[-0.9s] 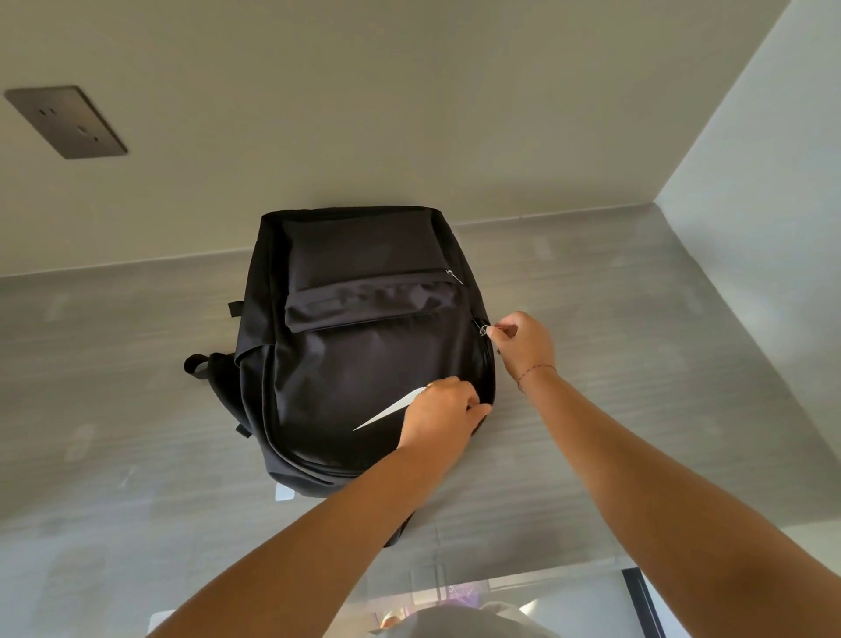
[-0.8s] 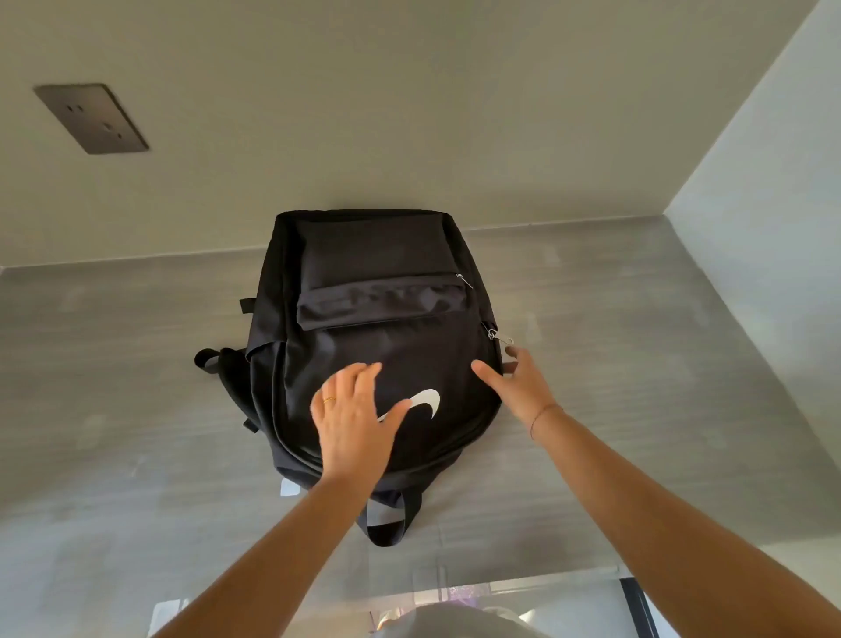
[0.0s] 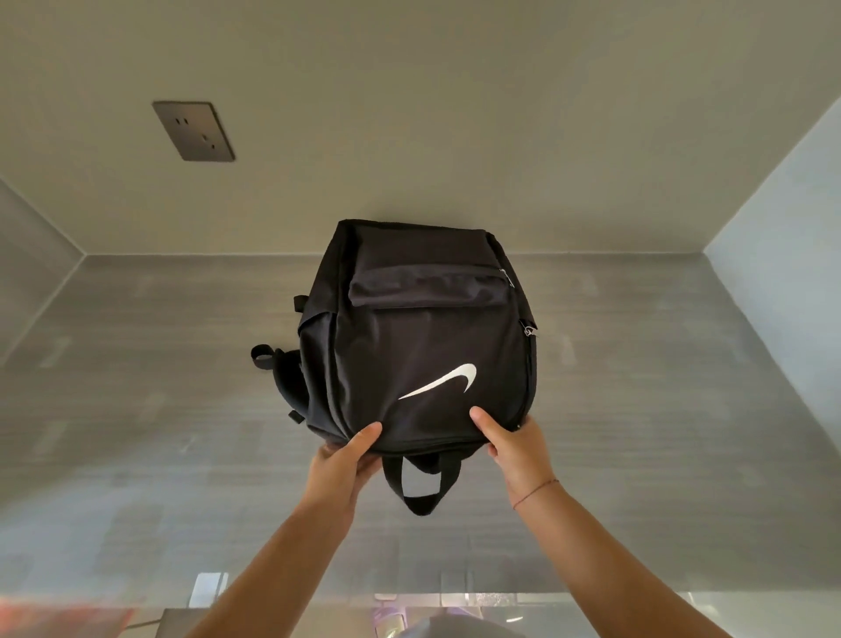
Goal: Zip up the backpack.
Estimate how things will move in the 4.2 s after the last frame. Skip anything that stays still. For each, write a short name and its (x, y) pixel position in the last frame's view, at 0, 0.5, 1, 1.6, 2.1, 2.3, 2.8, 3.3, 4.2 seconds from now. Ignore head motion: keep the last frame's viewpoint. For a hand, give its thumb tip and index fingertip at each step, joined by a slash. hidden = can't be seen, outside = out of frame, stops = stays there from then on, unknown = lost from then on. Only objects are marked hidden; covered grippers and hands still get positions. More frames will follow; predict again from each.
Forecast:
black Nike backpack: (418, 339) (400, 257) (388, 214) (374, 210) (366, 227) (361, 227) (353, 214) (360, 222) (406, 214)
left hand: (381, 426)/(369, 417) (325, 166)/(319, 172) (466, 269)/(391, 181) (440, 280)/(350, 221) (365, 287)/(330, 240) (347, 283)/(322, 246) (336, 251)/(275, 203) (305, 236)/(283, 212) (323, 160)/(319, 160)
right hand: (474, 408)/(485, 401) (447, 226)/(501, 202) (454, 190)/(479, 184) (342, 208)/(377, 225) (420, 248)/(437, 206) (414, 237)/(442, 183) (407, 169)/(451, 113) (402, 171)/(408, 155) (472, 152)/(488, 154)

